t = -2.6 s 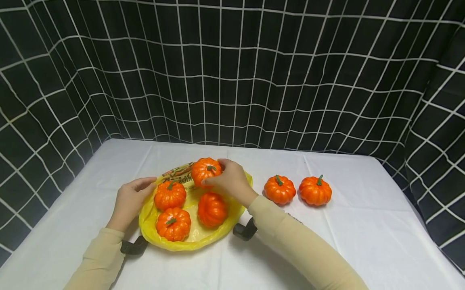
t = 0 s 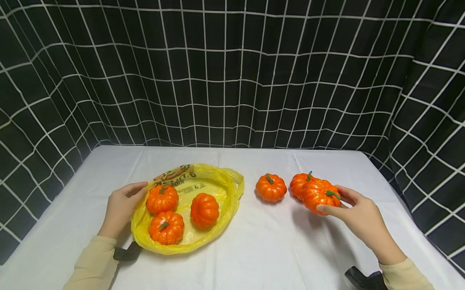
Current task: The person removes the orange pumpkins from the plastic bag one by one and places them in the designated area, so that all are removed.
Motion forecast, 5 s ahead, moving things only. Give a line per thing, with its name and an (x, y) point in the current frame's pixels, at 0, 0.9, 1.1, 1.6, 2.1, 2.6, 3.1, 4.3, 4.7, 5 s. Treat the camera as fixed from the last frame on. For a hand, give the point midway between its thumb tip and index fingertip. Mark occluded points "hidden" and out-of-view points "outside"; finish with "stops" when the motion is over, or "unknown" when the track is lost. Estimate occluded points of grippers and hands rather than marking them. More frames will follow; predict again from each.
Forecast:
small orange pumpkin: (320, 197) (343, 190) stops
right hand: (328, 191) (349, 184) (351, 183) (352, 184) (352, 184) (352, 183) (355, 182) (261, 180) (229, 180) (209, 181)

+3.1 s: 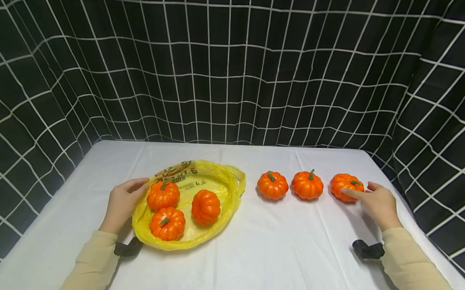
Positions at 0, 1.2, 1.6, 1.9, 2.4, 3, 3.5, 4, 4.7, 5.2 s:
small orange pumpkin: (163, 197) (163, 197) (163, 197) (163, 197) (163, 197) (163, 195) (163, 195) (164, 193) (185, 184) (217, 184)
right hand: (358, 181) (263, 178) (231, 178) (210, 178) (186, 180) (177, 182) (178, 185) (181, 184) (200, 176) (230, 177)

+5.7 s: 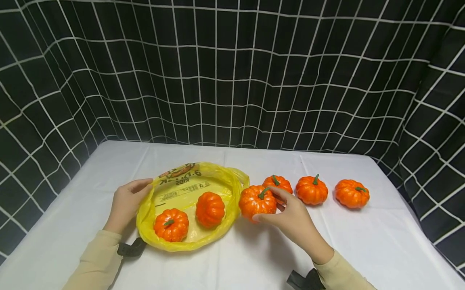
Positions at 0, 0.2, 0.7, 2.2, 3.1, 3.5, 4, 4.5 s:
small orange pumpkin: (257, 203) (265, 209) (278, 224) (282, 228) stops
right hand: (269, 195) (276, 201) (286, 214) (291, 218) (262, 198) (242, 190) (228, 191) (224, 195)

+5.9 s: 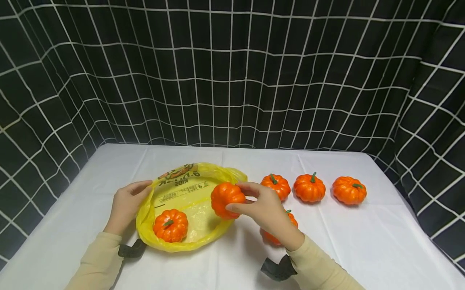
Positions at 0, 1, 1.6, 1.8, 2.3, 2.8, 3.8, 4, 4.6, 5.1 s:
small orange pumpkin: (228, 201) (303, 209) (319, 218) (323, 219) (329, 221) (325, 222) (322, 225) (321, 227) stops
right hand: (241, 190) (312, 199) (324, 208) (327, 211) (330, 213) (327, 210) (326, 219) (325, 220) (289, 203) (232, 205)

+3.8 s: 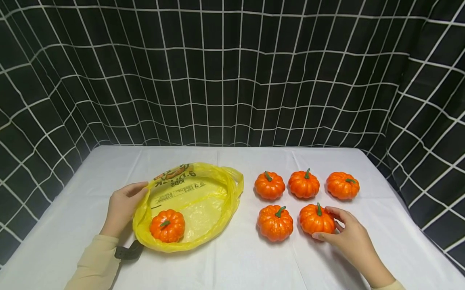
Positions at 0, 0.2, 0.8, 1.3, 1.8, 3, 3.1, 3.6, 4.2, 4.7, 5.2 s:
small orange pumpkin: (167, 226) (167, 226) (167, 226) (167, 226) (167, 226) (168, 226) (168, 226) (196, 214) (262, 211) (319, 208) (351, 215)
right hand: (320, 214) (319, 215) (283, 199) (227, 203) (206, 207) (184, 214) (185, 214) (210, 204) (272, 201) (326, 199) (357, 203)

